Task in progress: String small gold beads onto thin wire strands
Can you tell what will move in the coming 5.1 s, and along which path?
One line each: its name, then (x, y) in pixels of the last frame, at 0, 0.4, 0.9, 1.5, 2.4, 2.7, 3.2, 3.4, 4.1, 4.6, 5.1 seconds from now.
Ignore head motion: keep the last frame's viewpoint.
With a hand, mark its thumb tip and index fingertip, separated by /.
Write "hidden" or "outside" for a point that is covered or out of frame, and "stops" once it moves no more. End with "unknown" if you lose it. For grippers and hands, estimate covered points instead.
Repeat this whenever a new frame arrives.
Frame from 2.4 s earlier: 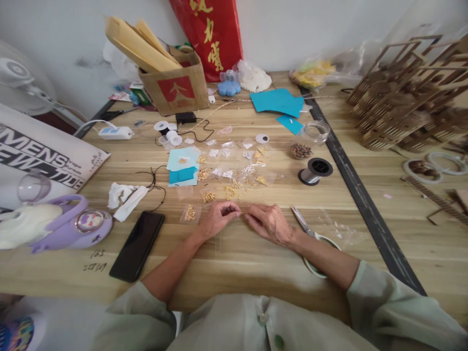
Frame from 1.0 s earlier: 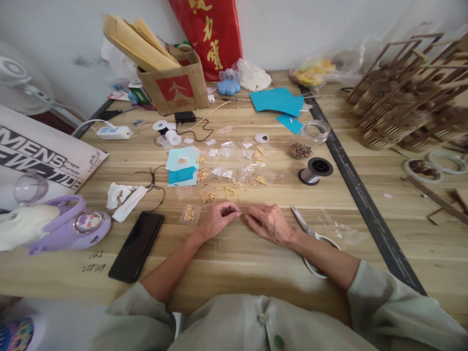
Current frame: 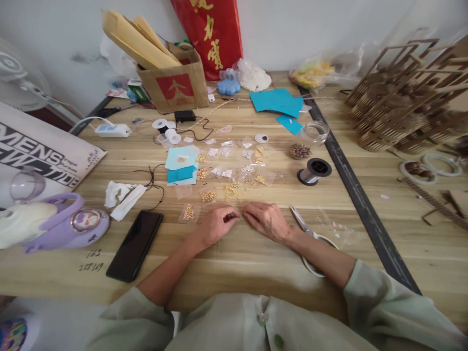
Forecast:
left hand: (238, 219)/(239, 220) (240, 217)/(244, 221) (239, 215)/(245, 215) (239, 216)/(243, 215) (243, 214)/(244, 215) (238, 212)/(239, 214) (238, 211)/(244, 211) (238, 212)/(241, 213) (238, 209)/(238, 213) (242, 209)/(241, 213) (245, 209)/(241, 211)

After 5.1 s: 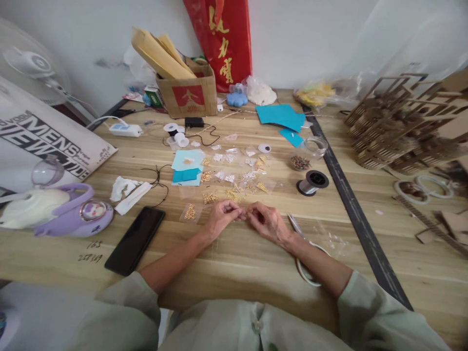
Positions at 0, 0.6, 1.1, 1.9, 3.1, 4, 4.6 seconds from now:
right hand: (249, 216)/(249, 216) (248, 216)/(248, 215) (249, 214)/(248, 216) (249, 213)/(249, 216) (254, 204)/(251, 199) (252, 205)/(251, 203) (252, 205)/(251, 208)

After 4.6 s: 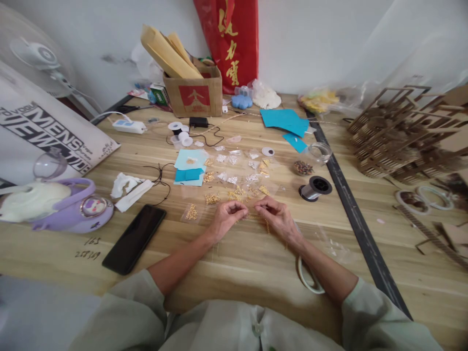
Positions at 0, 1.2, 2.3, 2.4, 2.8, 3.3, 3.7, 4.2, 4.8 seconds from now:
thin wire strands with gold beads: (252, 210) (252, 210) (251, 212) (251, 212) (250, 212) (251, 212) (251, 212) (251, 215) (246, 221)
left hand: (250, 212)/(247, 212) (252, 213)/(249, 213) (253, 214)/(250, 215) (252, 214)/(249, 215) (252, 215)/(249, 215) (254, 215)/(248, 213) (253, 214)/(248, 215) (249, 221)/(248, 222) (244, 220)/(245, 222)
right hand: (256, 208)/(254, 211) (254, 208)/(254, 212) (252, 211)/(252, 215) (253, 210)/(252, 215) (252, 211)/(253, 215) (252, 212)/(253, 217) (252, 212)/(254, 218) (254, 211)/(253, 216) (248, 224)/(247, 221)

